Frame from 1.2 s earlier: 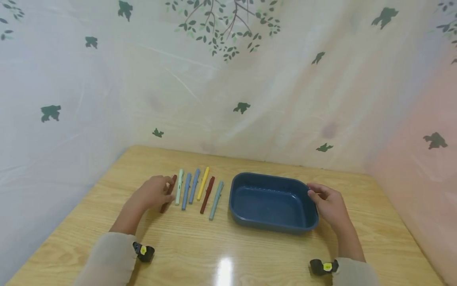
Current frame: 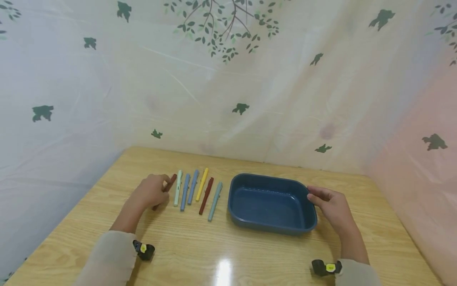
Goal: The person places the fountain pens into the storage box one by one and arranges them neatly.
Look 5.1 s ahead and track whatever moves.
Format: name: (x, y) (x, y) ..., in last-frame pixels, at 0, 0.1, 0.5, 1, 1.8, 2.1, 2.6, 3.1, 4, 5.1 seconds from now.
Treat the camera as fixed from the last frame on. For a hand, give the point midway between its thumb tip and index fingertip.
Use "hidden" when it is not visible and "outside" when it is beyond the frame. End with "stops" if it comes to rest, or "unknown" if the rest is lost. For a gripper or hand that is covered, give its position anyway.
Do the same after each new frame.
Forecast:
dark red fountain pen: (165, 191) (165, 191) (164, 189) (171, 181) (192, 166) (202, 163) (219, 160) (237, 163) (267, 177) (286, 198)
left hand: (169, 190) (169, 189) (168, 186) (172, 175) (193, 162) (203, 158) (220, 156) (239, 158) (269, 174) (289, 194)

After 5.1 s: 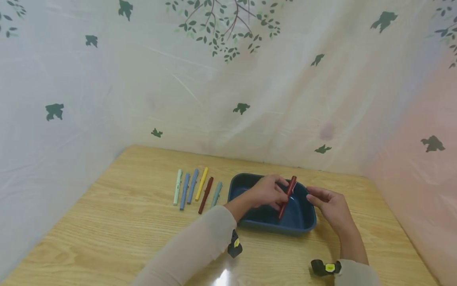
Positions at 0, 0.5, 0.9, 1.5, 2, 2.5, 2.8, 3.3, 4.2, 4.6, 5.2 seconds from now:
dark red fountain pen: (287, 197) (289, 206) stops
left hand: (289, 193) (290, 203) (290, 206) (291, 207) (291, 209) (291, 210) (292, 209) (290, 209) (283, 197) (275, 187) (262, 173)

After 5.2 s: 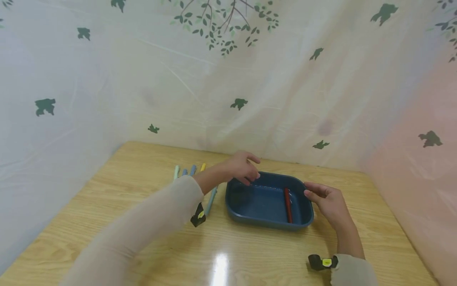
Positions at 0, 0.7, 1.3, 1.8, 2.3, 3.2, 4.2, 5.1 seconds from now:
left hand: (260, 169) (238, 165) (213, 163) (196, 168) (181, 173) (177, 176) (176, 179) (172, 168)

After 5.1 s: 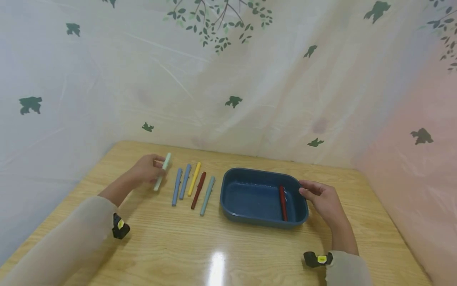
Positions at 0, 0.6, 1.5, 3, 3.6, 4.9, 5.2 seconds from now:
pale mint green fountain pen: (163, 172) (167, 161) (185, 154) (234, 158) (246, 162) (269, 185) (270, 189)
left hand: (167, 167) (171, 156) (189, 148) (239, 152) (251, 156) (275, 180) (276, 185)

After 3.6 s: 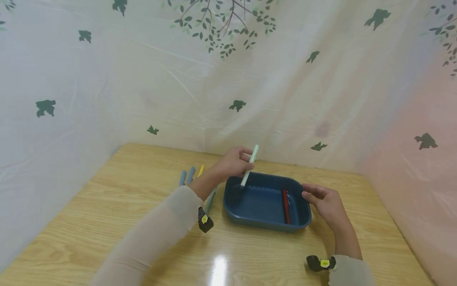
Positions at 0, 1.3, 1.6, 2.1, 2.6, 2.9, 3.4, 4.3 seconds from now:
pale mint green fountain pen: (250, 165) (272, 187) (274, 192) (275, 199) (275, 203) (274, 203) (277, 204) (278, 203)
left hand: (255, 159) (278, 183) (279, 188) (279, 195) (279, 199) (279, 198) (280, 201) (279, 203)

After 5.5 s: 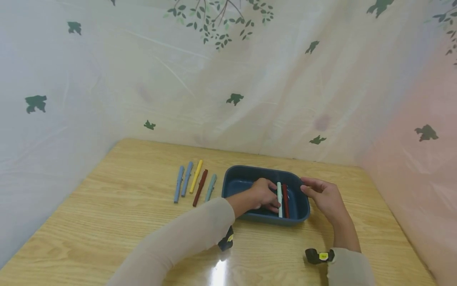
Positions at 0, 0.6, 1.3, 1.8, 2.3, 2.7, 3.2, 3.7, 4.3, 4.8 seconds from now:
left hand: (279, 199) (279, 197) (264, 176) (246, 162) (224, 159) (206, 160) (189, 165) (181, 171) (180, 177) (181, 179)

